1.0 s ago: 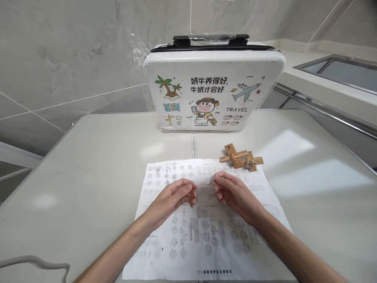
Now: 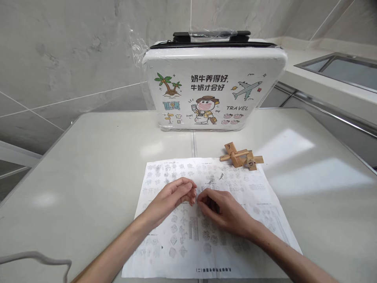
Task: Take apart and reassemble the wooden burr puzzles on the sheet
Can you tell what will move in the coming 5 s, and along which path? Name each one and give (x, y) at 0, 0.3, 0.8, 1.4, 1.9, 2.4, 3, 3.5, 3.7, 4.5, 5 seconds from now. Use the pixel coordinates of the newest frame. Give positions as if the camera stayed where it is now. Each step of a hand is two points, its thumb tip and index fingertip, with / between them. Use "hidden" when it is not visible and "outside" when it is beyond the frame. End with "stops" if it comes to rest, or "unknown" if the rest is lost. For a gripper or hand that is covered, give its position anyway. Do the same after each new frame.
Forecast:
light wooden burr piece with C-shaped notch: (252, 162) (252, 162) (252, 162) (252, 162) (252, 162) (252, 162) (252, 160) (270, 153) (250, 158) (197, 199) (191, 199)
light notched wooden burr piece: hidden hidden hidden hidden hidden hidden hidden hidden hidden (208, 202) (201, 194)
left hand: (193, 183)/(198, 191) (193, 183)/(197, 191) (192, 183)/(197, 191) (192, 183)/(197, 191) (193, 184)/(198, 191) (192, 184)/(197, 192) (193, 185)/(197, 192) (194, 185)/(197, 193) (194, 186)/(198, 193) (201, 222)/(206, 195) (203, 221)/(196, 189)
right hand: (201, 205)/(200, 209) (200, 204)/(200, 209) (200, 204)/(200, 209) (200, 203)/(200, 209) (202, 193)/(204, 199) (253, 160)/(256, 175) (251, 158)/(255, 168) (261, 152)/(251, 169) (241, 163)/(230, 180) (203, 212)/(206, 222) (201, 206)/(197, 200)

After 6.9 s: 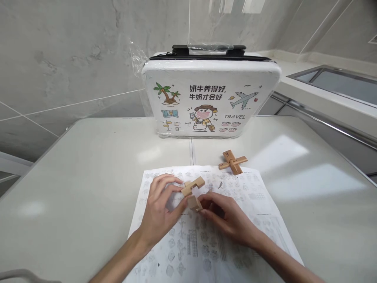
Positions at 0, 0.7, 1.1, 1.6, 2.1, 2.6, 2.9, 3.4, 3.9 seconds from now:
light wooden burr piece with C-shaped notch: (192, 186) (180, 186) (183, 194) (184, 196) (181, 203) (153, 176) (152, 176) (153, 176) (150, 177)
light notched wooden burr piece: (192, 201) (191, 193) (191, 193) (191, 193) (187, 200) (158, 173) stops
light notched wooden burr piece: (199, 205) (203, 189) (202, 189) (197, 190) (194, 200) (162, 170) stops
left hand: (188, 195)/(186, 194) (179, 192)/(173, 200) (185, 204)/(180, 210) (194, 208)/(190, 186) (195, 209)/(194, 189) (167, 177)/(156, 164) (164, 176)/(154, 165) (168, 177)/(159, 162) (179, 189)/(182, 180)
right hand: (202, 210)/(197, 208) (210, 199)/(215, 202) (208, 198)/(214, 202) (203, 202)/(200, 193) (202, 207)/(193, 198) (205, 205)/(197, 196) (205, 205)/(197, 196) (222, 174)/(216, 184) (234, 167)/(235, 169)

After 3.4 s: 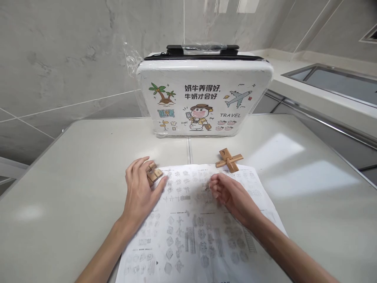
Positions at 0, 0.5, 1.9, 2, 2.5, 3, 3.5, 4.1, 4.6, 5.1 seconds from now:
flat brown wooden slat with side notch: (229, 160) (228, 160) (194, 192) (194, 192) (195, 199) (192, 222) (189, 212) (191, 208) (191, 204) (190, 203)
left hand: (165, 177)/(156, 162) (176, 189)/(178, 179) (183, 200)/(187, 200) (183, 201)/(188, 202) (195, 236)/(188, 180) (194, 276)/(203, 201) (195, 251)/(193, 190) (199, 236)/(195, 186) (200, 242)/(189, 176) (200, 231)/(191, 185)
right hand: (218, 173)/(212, 182) (230, 166)/(231, 167) (200, 201)/(204, 216) (200, 201)/(200, 212) (202, 208)/(200, 220) (201, 228)/(206, 246) (201, 211)/(196, 219) (201, 209)/(195, 200) (203, 207)/(196, 202) (204, 205)/(195, 201)

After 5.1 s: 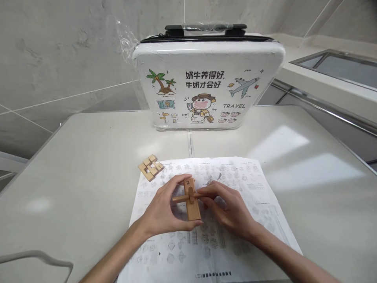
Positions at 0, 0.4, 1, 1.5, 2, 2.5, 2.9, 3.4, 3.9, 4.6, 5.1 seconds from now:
flat brown wooden slat with side notch: (191, 197) (192, 198) (192, 200) (203, 187) (200, 183) (199, 196) (194, 192) (187, 180) (189, 182) (194, 188) (197, 197)
flat brown wooden slat with side notch: hidden hidden hidden (194, 188) (194, 182) (191, 189) (207, 184) (207, 178) (204, 183) (206, 186) (207, 187)
flat brown wooden slat with oval slot: hidden hidden hidden (209, 185) (206, 182) (204, 193) (186, 182) (186, 173) (189, 176) (195, 182) (200, 179)
left hand: (201, 224)/(192, 178) (200, 222)/(194, 177) (200, 226)/(193, 176) (203, 213)/(188, 176) (200, 198)/(195, 204) (200, 202)/(201, 220) (195, 196)/(194, 209) (189, 185)/(192, 192) (193, 188)/(197, 186) (196, 192)/(199, 195) (202, 201)/(202, 205)
right hand: (205, 198)/(196, 194) (206, 197)/(199, 197) (203, 200)/(202, 199) (212, 179)/(212, 192) (211, 181)/(208, 190) (206, 194)/(204, 203) (215, 188)/(214, 197) (212, 178)/(210, 183) (207, 186)/(204, 184) (209, 189)/(205, 181) (214, 183)/(213, 184)

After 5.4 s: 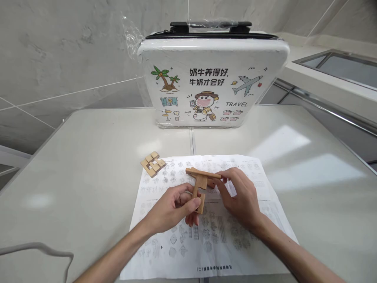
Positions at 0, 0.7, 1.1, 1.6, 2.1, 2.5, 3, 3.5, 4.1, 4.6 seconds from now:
flat brown wooden slat with side notch: (200, 193) (200, 196) (187, 181) (181, 182) (182, 186) (184, 188) (183, 191) (174, 183) (164, 180) (156, 178)
flat brown wooden slat with side notch: (209, 183) (209, 183) (209, 183) (209, 183) (198, 184) (195, 188) (190, 191) (179, 183) (172, 177) (167, 173)
flat brown wooden slat with oval slot: (203, 174) (202, 175) (210, 164) (208, 168) (204, 177) (203, 182) (198, 183) (186, 179) (177, 172) (177, 172)
left hand: (205, 200)/(202, 204) (208, 205)/(202, 207) (196, 187)/(190, 197) (181, 181)/(173, 199) (182, 184)/(172, 202) (184, 185)/(174, 201) (197, 201)/(197, 182) (191, 194)/(195, 172) (179, 184)/(180, 175) (197, 207)/(191, 217)
right hand: (218, 178)/(216, 180) (218, 178)/(215, 180) (222, 169)/(220, 172) (219, 172)/(221, 179) (213, 182)/(217, 191) (208, 189)/(216, 197) (202, 196)/(206, 198) (205, 194)/(202, 197) (206, 192)/(202, 195) (206, 192)/(204, 197)

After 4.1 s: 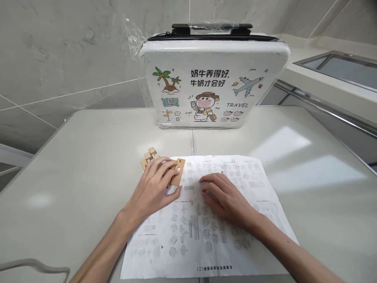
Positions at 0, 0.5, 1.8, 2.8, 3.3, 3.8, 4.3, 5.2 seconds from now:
light wooden burr piece with C-shaped notch: (144, 165) (144, 165) (144, 165) (144, 165) (147, 164) (147, 162) (140, 162) (221, 185)
light notched wooden burr piece: (148, 158) (148, 158) (148, 158) (148, 158) (151, 161) (151, 159) (145, 159) (223, 184)
light notched wooden burr piece: (154, 153) (154, 153) (154, 153) (154, 153) (156, 156) (155, 156) (150, 155) (227, 184)
flat brown wooden slat with side notch: (165, 180) (157, 178) stops
left hand: (179, 184)/(181, 175) (197, 208)/(191, 217) (198, 207)/(191, 214) (195, 198)/(189, 209) (162, 163)/(153, 150) (163, 160)/(151, 148) (157, 159)/(144, 147) (222, 201)/(215, 163)
right hand: (206, 192)/(202, 195) (206, 192)/(205, 197) (205, 192)/(205, 198) (205, 193)/(205, 198) (205, 193)/(205, 198) (205, 193)/(204, 199) (205, 194)/(204, 198) (218, 166)/(199, 171)

